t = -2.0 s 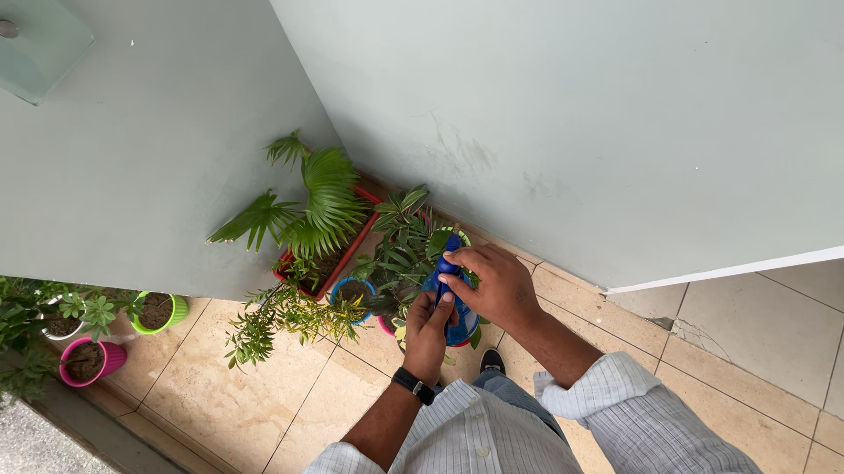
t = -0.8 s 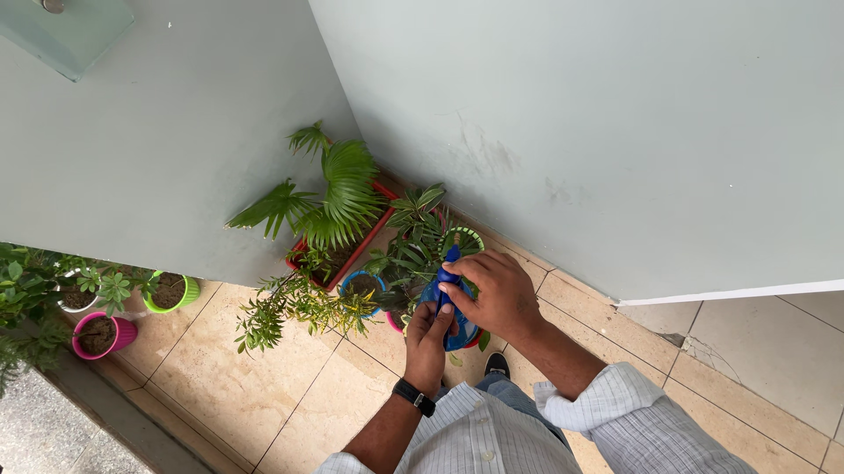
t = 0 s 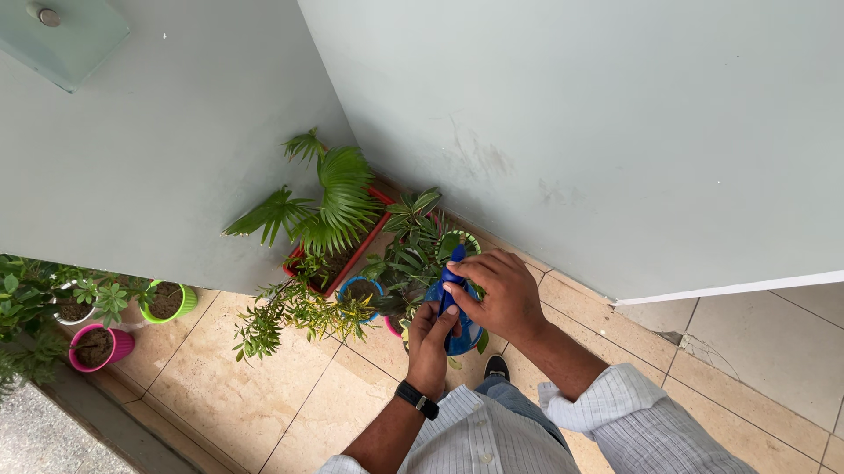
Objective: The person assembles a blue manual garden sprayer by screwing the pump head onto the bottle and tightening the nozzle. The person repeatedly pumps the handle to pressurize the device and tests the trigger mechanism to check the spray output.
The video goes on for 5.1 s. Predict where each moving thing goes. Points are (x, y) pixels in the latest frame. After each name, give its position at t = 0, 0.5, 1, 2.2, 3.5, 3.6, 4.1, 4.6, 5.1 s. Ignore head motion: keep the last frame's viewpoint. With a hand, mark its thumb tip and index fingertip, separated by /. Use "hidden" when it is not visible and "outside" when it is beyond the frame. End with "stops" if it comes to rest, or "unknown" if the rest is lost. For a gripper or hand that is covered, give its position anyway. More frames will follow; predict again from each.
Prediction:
blue pump garden sprayer: (454, 298) (450, 294) (452, 290) (437, 294) (475, 286) (479, 287) (486, 289) (473, 287) (460, 282)
left hand: (452, 308)/(453, 314) (452, 308)/(451, 311) (448, 307)/(451, 311) (427, 299)/(435, 309) (474, 296)/(477, 312) (479, 297)/(482, 311) (486, 301)/(491, 314) (472, 302)/(478, 315) (473, 294)/(480, 298)
right hand: (448, 286)/(454, 268) (450, 254)/(458, 231) (446, 277)/(449, 256) (443, 292)/(450, 250) (485, 340)/(482, 316) (489, 340)/(487, 316) (497, 336)/(492, 313) (485, 335)/(477, 312) (487, 287)/(470, 296)

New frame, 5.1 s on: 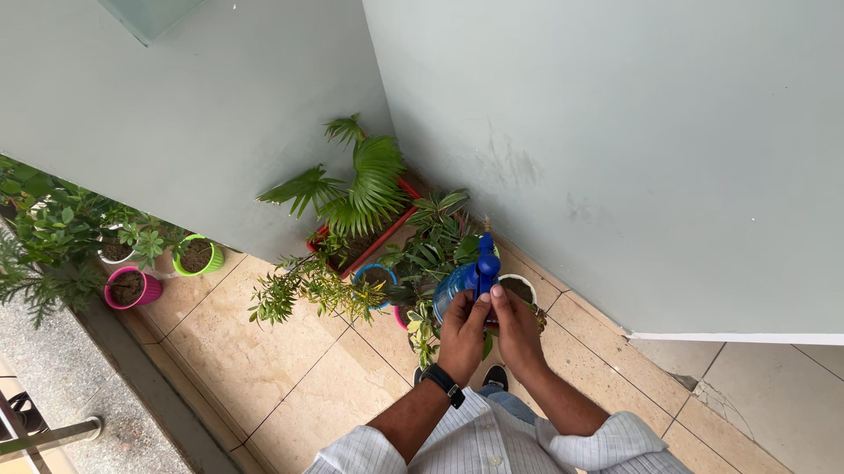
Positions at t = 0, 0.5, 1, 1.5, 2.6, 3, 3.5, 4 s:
blue pump garden sprayer: (472, 280) (468, 253) (474, 240) (434, 227) (348, 204) (332, 208) (311, 213) (331, 232)
left hand: (483, 294)/(489, 299) (486, 275)/(477, 265) (478, 279)/(474, 255) (445, 275)/(441, 240) (374, 258)/(356, 215) (358, 246)/(342, 217) (352, 258)/(323, 219) (402, 337)/(393, 311)
right hand: (498, 289)/(480, 296) (492, 257)/(479, 273) (490, 238)/(472, 252) (455, 220)/(442, 244) (357, 194)/(360, 221) (342, 196)/(344, 223) (322, 199)/(330, 228) (332, 201)/(339, 230)

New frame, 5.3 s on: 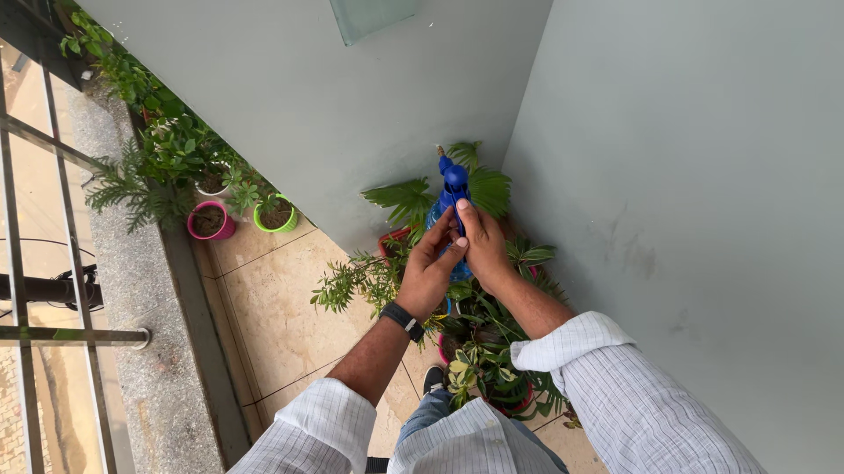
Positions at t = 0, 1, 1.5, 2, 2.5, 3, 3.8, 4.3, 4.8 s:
blue pump garden sprayer: (450, 205) (445, 189) (432, 183) (437, 178) (485, 187) (535, 220) (586, 309) (622, 326) (661, 353)
left hand: (462, 241)/(454, 208) (456, 224)/(447, 192) (443, 218)/(434, 186) (448, 214)/(440, 180) (498, 234)/(493, 194) (541, 284)/(550, 230) (580, 387)/(600, 330) (617, 411)/(629, 343) (648, 446)/(660, 373)
right hand: (465, 202)/(450, 217) (461, 184)/(450, 205) (446, 179)/(436, 198) (452, 173)/(442, 194) (509, 180)/(494, 207) (573, 214)/(546, 236) (628, 318)/(594, 328) (652, 333)/(616, 342) (687, 364)/(646, 370)

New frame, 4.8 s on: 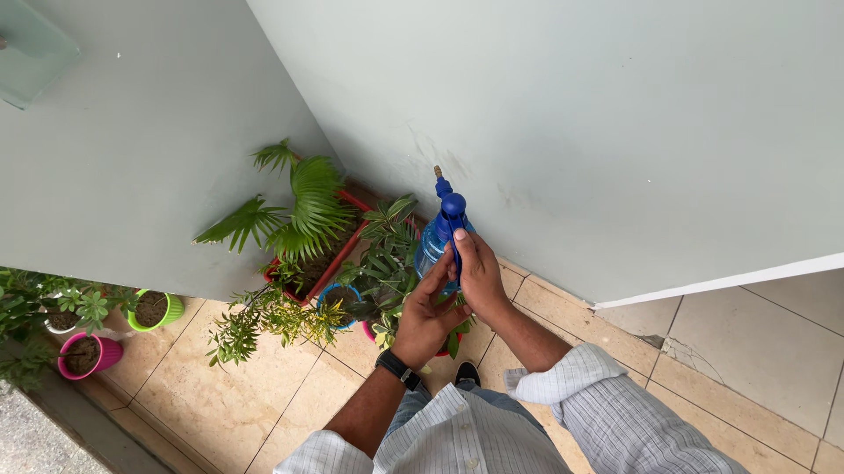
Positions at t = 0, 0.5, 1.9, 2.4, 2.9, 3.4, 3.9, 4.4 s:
blue pump garden sprayer: (444, 234) (462, 233) (470, 248) (491, 276) (481, 326) (432, 334) (382, 318) (365, 304)
left hand: (470, 312)/(451, 250) (479, 309)/(465, 246) (476, 325)/(473, 258) (479, 346)/(493, 284) (463, 398)/(487, 334) (428, 417)/(438, 349) (387, 399)/(390, 334) (377, 384)/(372, 320)
right hand: (463, 231)/(447, 254) (481, 228)/(464, 250) (492, 239)/(474, 260) (515, 273)/(493, 288) (509, 322)/(487, 334) (453, 335)/(438, 348) (402, 316)/(391, 333) (385, 300)/(374, 320)

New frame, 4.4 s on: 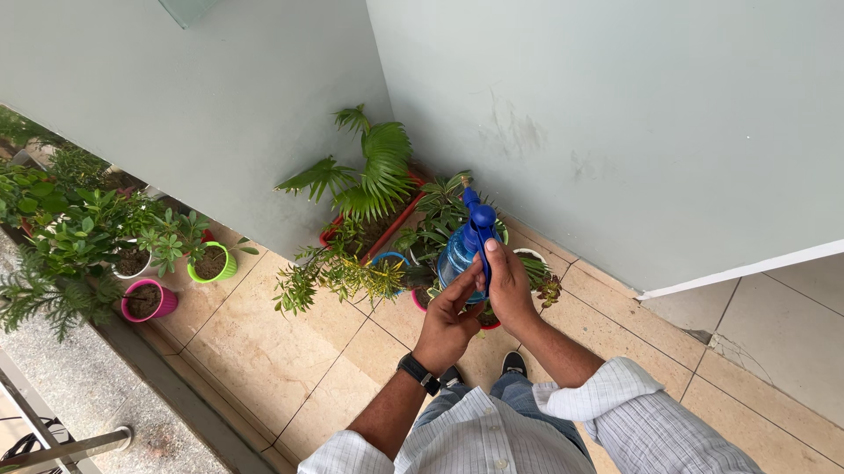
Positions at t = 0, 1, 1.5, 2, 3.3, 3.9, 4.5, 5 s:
blue pump garden sprayer: (471, 246) (500, 232) (531, 218) (535, 209) (506, 175) (491, 178) (441, 171) (368, 181)
left hand: (476, 325)/(478, 261) (503, 319)/(515, 249) (540, 306)/(541, 234) (554, 298)/(553, 221) (529, 272)/(532, 204) (504, 271)/(498, 215) (472, 237)/(440, 180) (375, 208)/(381, 201)
right hand: (495, 241)/(477, 263) (527, 226)/(508, 247) (568, 209)/(538, 231) (574, 193)/(540, 219) (540, 154)/(515, 182) (520, 157)/(500, 182) (464, 156)/(451, 183) (381, 183)/(375, 206)

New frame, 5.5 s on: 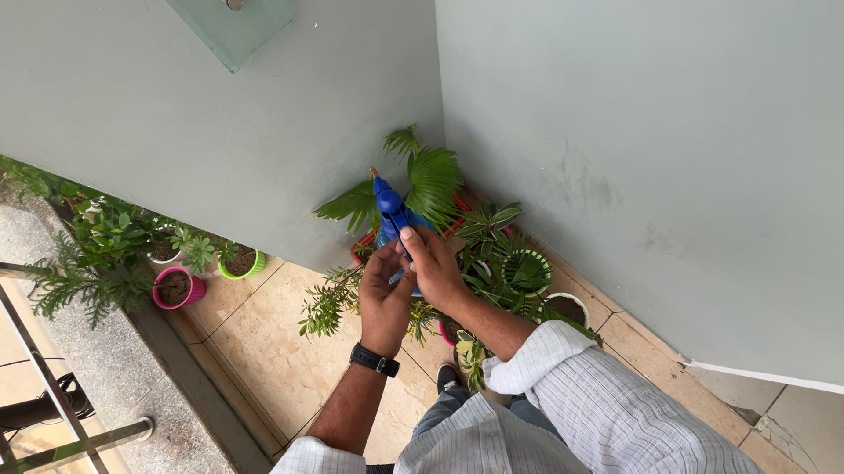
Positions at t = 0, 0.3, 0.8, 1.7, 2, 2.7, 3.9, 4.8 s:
blue pump garden sprayer: (396, 226) (403, 209) (419, 187) (440, 168) (418, 176) (381, 195) (370, 274) (455, 316)
left hand: (415, 268)/(403, 243) (423, 263)/(403, 221) (438, 256)/(418, 207) (458, 245)/(447, 195) (439, 251)/(425, 200) (398, 255)/(388, 224) (393, 318)/(375, 289) (476, 364)/(459, 337)
right hand: (408, 232)/(402, 252) (415, 214)/(407, 236) (436, 182)/(425, 208) (460, 163)/(443, 190) (436, 169)/(423, 198) (395, 195)/(388, 222) (378, 277)/(375, 297) (470, 331)/(465, 348)

